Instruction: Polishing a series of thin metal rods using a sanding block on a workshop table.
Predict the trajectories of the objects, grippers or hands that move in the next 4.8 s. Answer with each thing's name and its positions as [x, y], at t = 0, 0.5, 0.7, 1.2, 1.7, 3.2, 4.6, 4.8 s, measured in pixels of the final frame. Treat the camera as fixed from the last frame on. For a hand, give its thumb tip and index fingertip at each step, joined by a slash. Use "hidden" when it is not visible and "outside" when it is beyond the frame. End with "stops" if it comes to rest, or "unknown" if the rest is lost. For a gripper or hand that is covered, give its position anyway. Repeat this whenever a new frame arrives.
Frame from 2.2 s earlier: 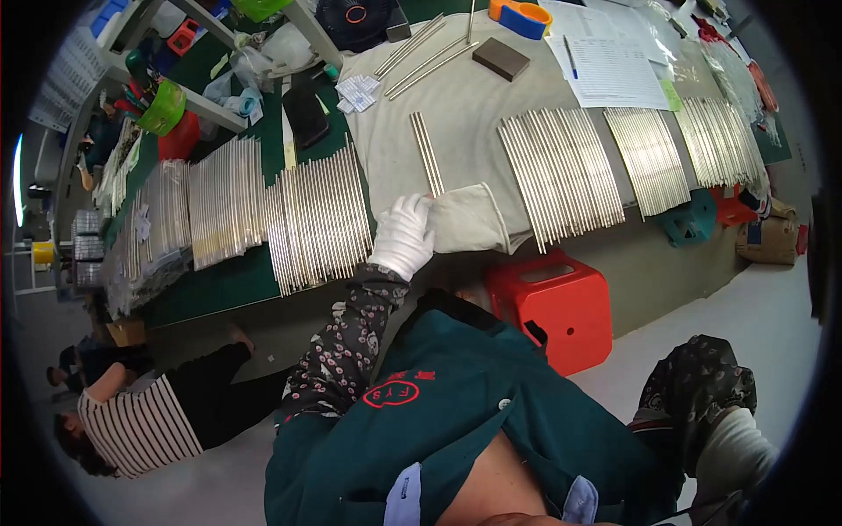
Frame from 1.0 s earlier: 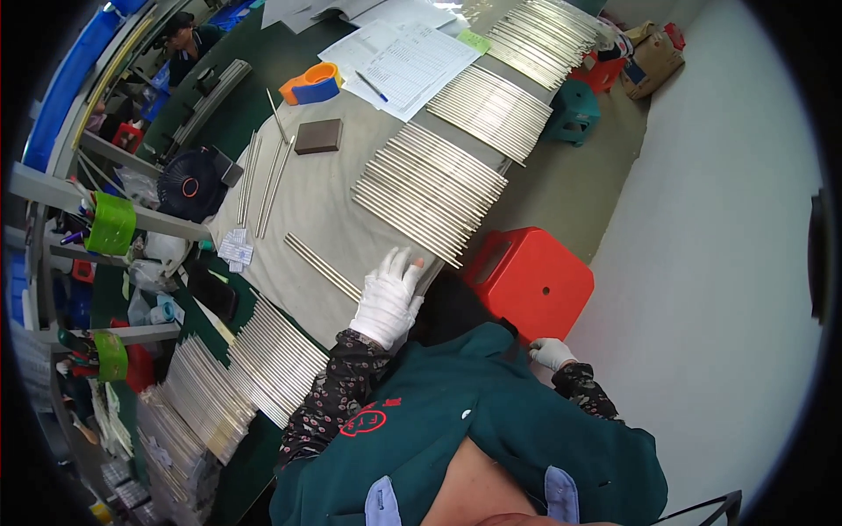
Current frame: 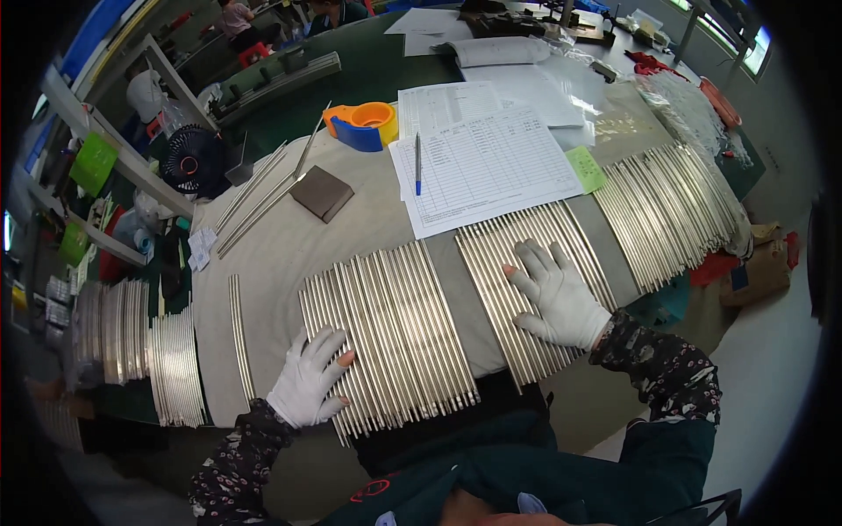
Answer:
printed paper form: [487, 171] [487, 171] [484, 164] [491, 163] [546, 116] [540, 120] stops
large batch of thin metal rods: [387, 337] [389, 333] [391, 336] [386, 338] [389, 338] [391, 338] [365, 338] [363, 336]
smaller batch of thin metal rods: [537, 289] [538, 293] [538, 287] [538, 287] [538, 287] [538, 287] [513, 300] [507, 300]
left hand: [353, 406]/[353, 353] [336, 369]/[320, 312] [340, 374]/[321, 319] [341, 380]/[321, 327] [340, 383]/[321, 330] [393, 402]/[402, 341] [367, 401]/[388, 350] [365, 400]/[384, 351]
right hand: [514, 321]/[510, 269] [523, 271]/[522, 234] [553, 187]/[559, 159] [566, 144]/[569, 136] [615, 124]/[620, 120] [454, 391]/[414, 334] [556, 307]/[571, 248] [545, 314]/[558, 259]

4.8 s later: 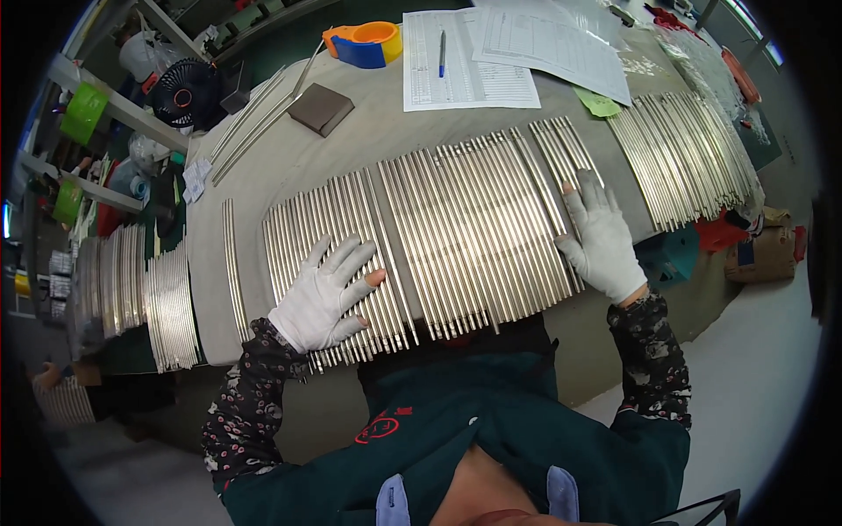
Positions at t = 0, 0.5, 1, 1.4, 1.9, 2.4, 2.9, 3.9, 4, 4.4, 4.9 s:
smaller batch of thin metal rods: [516, 221] [528, 217] [525, 216] [516, 219] [523, 218] [546, 221] [552, 225] [521, 191] [523, 206] [484, 232] [511, 229]
left hand: [362, 327]/[383, 271] [440, 311]/[467, 246] [434, 301]/[452, 237] [467, 279]/[458, 248] [478, 255]/[515, 237] [531, 283]/[587, 265] [580, 272]/[602, 264] [519, 124]/[513, 124] [521, 145]/[493, 139] [524, 261]/[528, 218] [545, 273]/[553, 208]
right hand: [555, 240]/[570, 183] [491, 346]/[484, 276] [485, 334]/[482, 275] [549, 285]/[568, 236] [591, 250]/[570, 273] [582, 298]/[523, 296] [620, 330]/[563, 299] [525, 272]/[518, 242] [525, 280]/[521, 253] [519, 282]/[532, 257] [560, 237]/[572, 192]

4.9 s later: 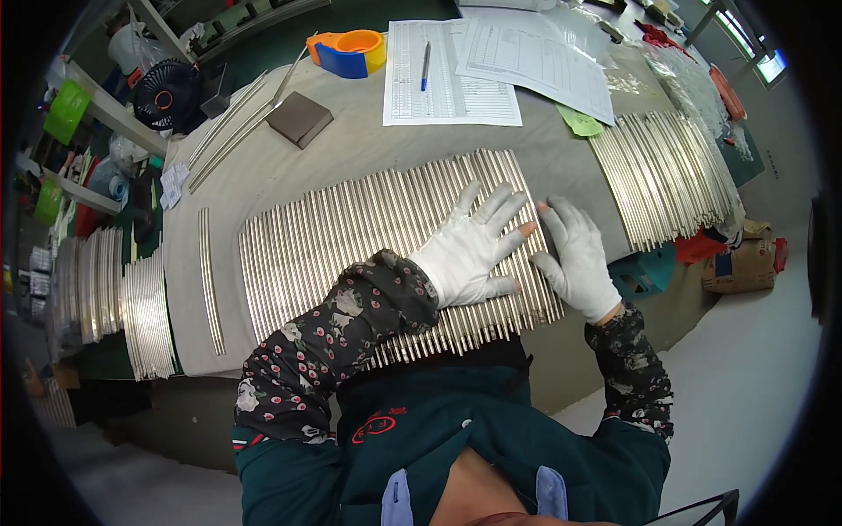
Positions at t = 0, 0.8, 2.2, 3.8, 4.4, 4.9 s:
smaller batch of thin metal rods: [484, 246] [485, 245] [496, 234] stops
left hand: [518, 290]/[527, 225] [490, 297]/[499, 232] [430, 351]/[422, 288] [339, 382]/[311, 318] [327, 373]/[308, 314] unknown
right hand: [534, 253]/[547, 209] [501, 270]/[507, 207] [553, 347]/[561, 331] [530, 384]/[533, 382] [604, 264]/[608, 253] [552, 215]/[556, 185]

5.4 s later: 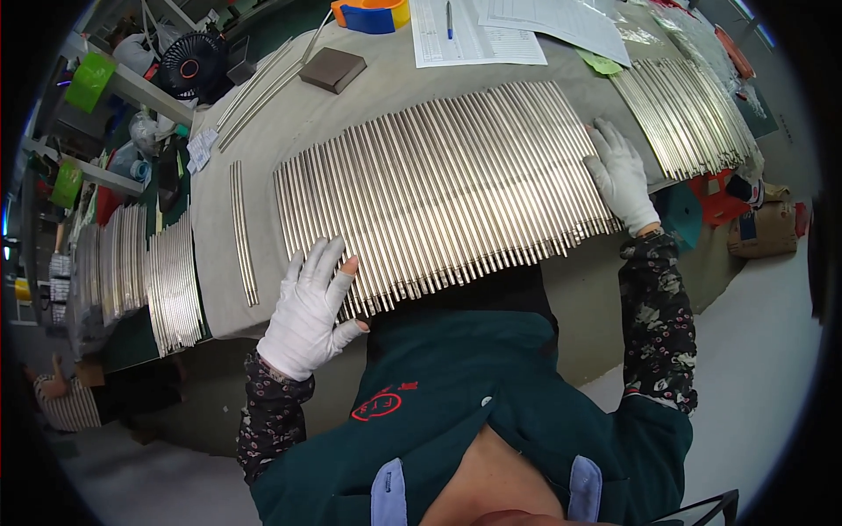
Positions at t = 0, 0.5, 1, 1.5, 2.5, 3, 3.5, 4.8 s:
brown sanding block: [333, 70] [333, 70] [333, 70] [333, 70] [333, 70] [342, 69] [635, 139] [600, 206]
large batch of thin metal rods: [371, 213] [375, 218] [389, 214] [390, 210] [391, 196] stops
smaller batch of thin metal rods: [535, 171] [542, 176] [542, 183] [542, 182] [546, 173] [552, 173] [545, 170] [535, 166]
left hand: [372, 328]/[356, 253] [434, 217]/[449, 150] [445, 208]/[459, 151] [455, 210]/[467, 148] [531, 199]/[546, 151] [531, 181]/[546, 152] [533, 192]/[549, 140] [534, 202]/[543, 142]
right hand: [585, 160]/[590, 128] [583, 159]/[588, 129] [590, 161]/[580, 132] [590, 159]/[581, 135] [520, 71]/[513, 52] [345, 94]/[351, 63] [634, 169]/[649, 135] [583, 234]/[595, 186]

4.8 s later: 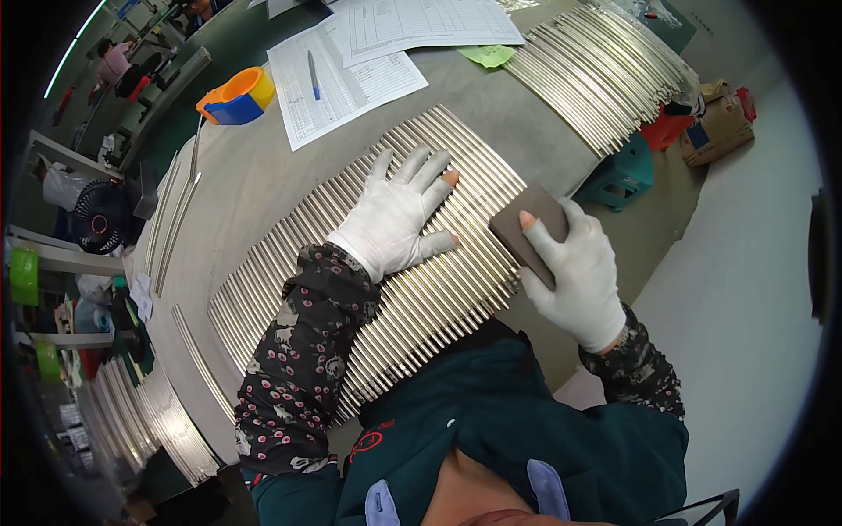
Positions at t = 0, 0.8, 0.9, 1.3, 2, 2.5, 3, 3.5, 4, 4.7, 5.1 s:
brown sanding block: [531, 235] [597, 269] [592, 264] [563, 261] [546, 250] [575, 266] [555, 262] [586, 285] [581, 278] [608, 262] [592, 260]
smaller batch of thin metal rods: [447, 210] [459, 221] [456, 222] [454, 221] [456, 219] [454, 222] [459, 219] [461, 221] [460, 217] [472, 205] [473, 204]
left hand: [460, 247]/[450, 173] [457, 247]/[447, 173] [456, 246]/[446, 172] [449, 247]/[443, 174] [457, 254]/[447, 172] [455, 252]/[446, 172] [459, 251]/[450, 170] [457, 246]/[445, 170] [457, 239]/[451, 164] [497, 181]/[497, 132] [501, 177]/[499, 131]
right hand: [523, 262]/[520, 208] [583, 307]/[590, 257] [580, 303]/[590, 253] [559, 302]/[560, 248] [542, 287]/[541, 237] [565, 306]/[571, 256] [544, 289]/[544, 241] [578, 321]/[584, 274] [569, 313]/[577, 266] [595, 293]/[606, 250] [580, 297]/[589, 249]

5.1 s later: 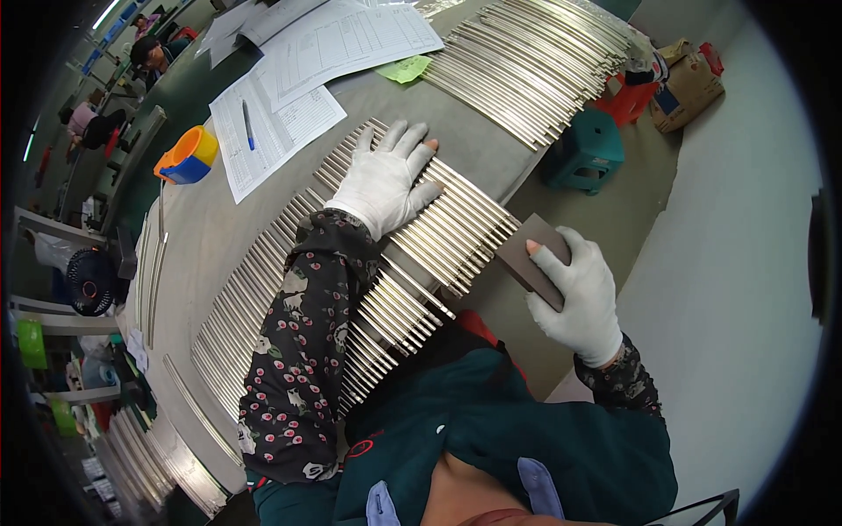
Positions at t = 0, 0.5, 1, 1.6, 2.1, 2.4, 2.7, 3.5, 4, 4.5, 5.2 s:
brown sanding block: [534, 259] [528, 229] [561, 257] [559, 260] [548, 248] [508, 248] [471, 225] [547, 258] [536, 255] [540, 239] [548, 247]
smaller batch of thin metal rods: [413, 221] [412, 222] [414, 220] [412, 224] [404, 226] [400, 227] [395, 228] [404, 225] [404, 222] [400, 223] [410, 218]
left hand: [435, 189]/[428, 143] [431, 190]/[423, 146] [428, 186]/[421, 147] [399, 203]/[391, 145] [393, 244]/[386, 176] unknown
right hand: [534, 296]/[533, 248] [525, 268]/[523, 214] [565, 287]/[557, 241] [562, 293]/[559, 247] [551, 284]/[545, 231] [511, 286]/[503, 230] [476, 258]/[461, 208] [551, 295]/[547, 245] [538, 291]/[538, 244] [535, 281]/[538, 227] [552, 285]/[547, 238]

